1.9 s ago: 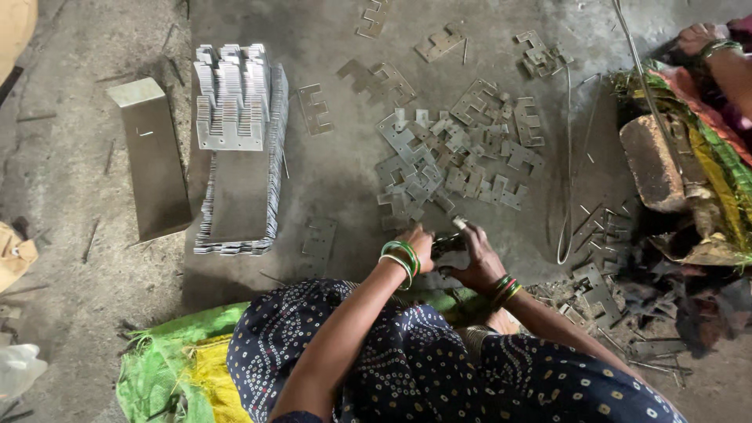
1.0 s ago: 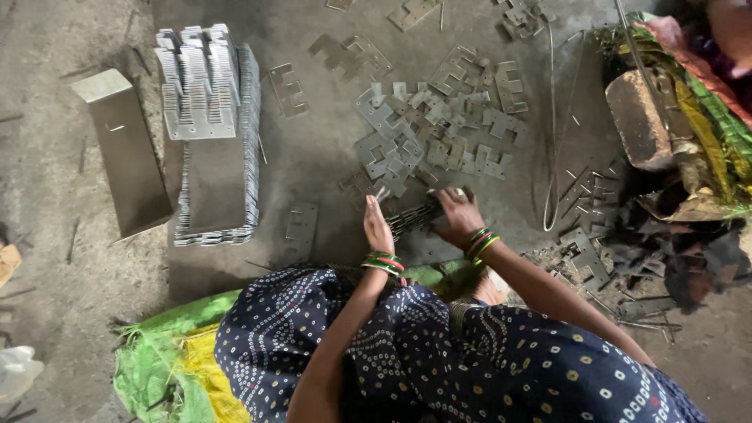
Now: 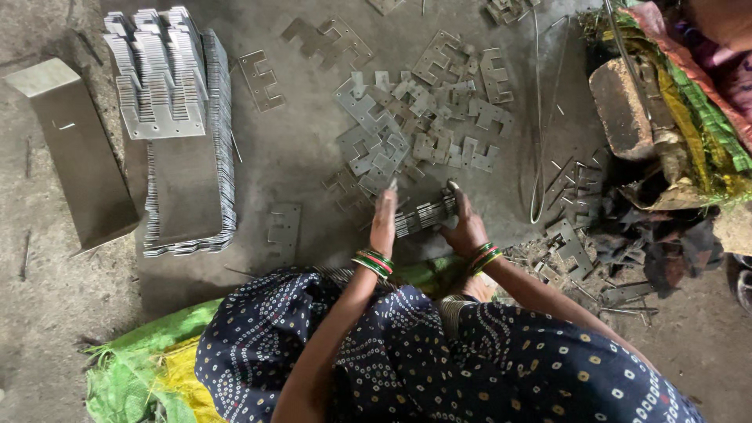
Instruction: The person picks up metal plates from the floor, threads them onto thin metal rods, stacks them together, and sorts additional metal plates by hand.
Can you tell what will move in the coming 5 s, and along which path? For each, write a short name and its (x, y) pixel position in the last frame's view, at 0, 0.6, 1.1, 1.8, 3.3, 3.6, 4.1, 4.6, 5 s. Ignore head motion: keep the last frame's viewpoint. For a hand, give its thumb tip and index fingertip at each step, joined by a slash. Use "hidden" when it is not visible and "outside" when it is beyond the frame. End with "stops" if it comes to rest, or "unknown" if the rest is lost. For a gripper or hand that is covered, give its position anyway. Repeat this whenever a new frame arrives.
bundle of notched metal plates: (423, 216) (430, 211) (394, 197) (154, 120) (171, 127) stops
long U-shaped metal rod: (543, 127) (543, 127) (543, 127) (543, 127) (556, 110) (549, 101) (560, 118) (498, 130) (485, 34)
grey E-shaped metal plate: (283, 231) (283, 231) (283, 231) (283, 231) (374, 187) (312, 142) (254, 91) (323, 100) (310, 190)
dark E-shaped metal plate: (262, 81) (262, 81) (262, 81) (262, 81) (262, 81) (262, 81) (271, 95) hidden hidden
left hand: (397, 210)/(389, 188) (412, 224)/(416, 207) (396, 216)/(377, 191) (179, 154)/(149, 106) (377, 182)/(366, 188) (322, 146)/(311, 153) (250, 98)/(246, 98) (326, 111)/(319, 107) (314, 184)/(307, 187)
right hand: (438, 227)/(452, 185) (435, 229)/(450, 190) (438, 224)/(452, 190) (438, 227)/(443, 203) (509, 190)/(523, 173) (532, 175)/(545, 165) (552, 160)/(568, 157) (491, 178)/(496, 176) (474, 93)/(487, 73)

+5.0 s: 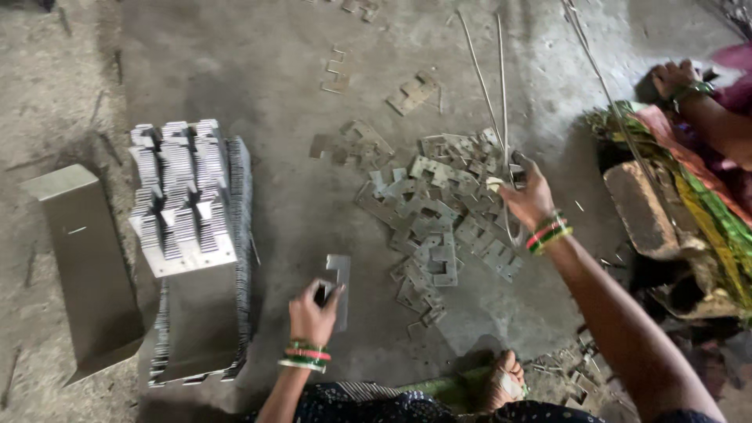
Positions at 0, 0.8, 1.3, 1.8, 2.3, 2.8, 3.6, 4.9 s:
long U-shaped metal rod: (499, 129) (363, 38) (407, 39) (463, 120) (467, 191) (495, 235) (509, 228) (554, 201)
grey E-shaped metal plate: (336, 290) (317, 276) (324, 276) (326, 276) (332, 278) (343, 274) (348, 275) (350, 275)
E-shaped metal plate with holes: (414, 93) (414, 93) (414, 93) (397, 90) (387, 120) (387, 120) hidden hidden
thin E-shaped metal plate: (336, 69) (336, 69) (336, 69) (348, 94) hidden hidden hidden hidden
pile of loose metal plates: (437, 211) (437, 211) (437, 211) (437, 211) (448, 199) (462, 214) stops
left hand: (340, 284)/(332, 287) (320, 270)/(319, 279) (327, 268)/(326, 282) (329, 265)/(331, 271) (335, 266)/(336, 269) (345, 263)/(342, 273) (349, 262)/(344, 276) (353, 264)/(349, 272)
right hand: (497, 189)/(508, 169) (368, 68)/(380, 52) (428, 79)/(435, 66) (515, 164)/(512, 167) (521, 257)/(525, 236) (561, 294)/(556, 270) (552, 313)/(552, 282) (581, 271)/(585, 244)

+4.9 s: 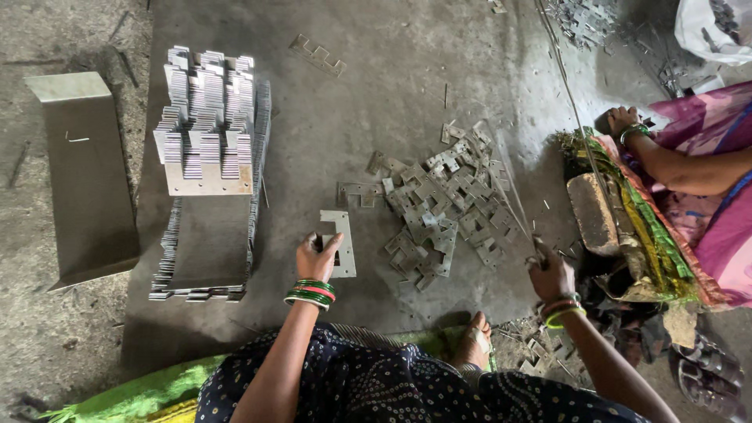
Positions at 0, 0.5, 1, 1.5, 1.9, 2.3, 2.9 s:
long U-shaped metal rod: (515, 206) (494, 240) (516, 239) (540, 230) stops
pile of loose metal plates: (444, 203) (439, 211) (432, 215) stops
left hand: (340, 235)/(333, 244) (344, 235)/(338, 242) (341, 234)/(335, 238) (348, 247)/(344, 250) stops
right hand: (532, 265)/(536, 244) (512, 310)/(517, 287) (526, 305)/(535, 281) (500, 270)/(511, 247) (450, 227)/(454, 200) (452, 221)/(449, 209) (425, 220)/(432, 194)

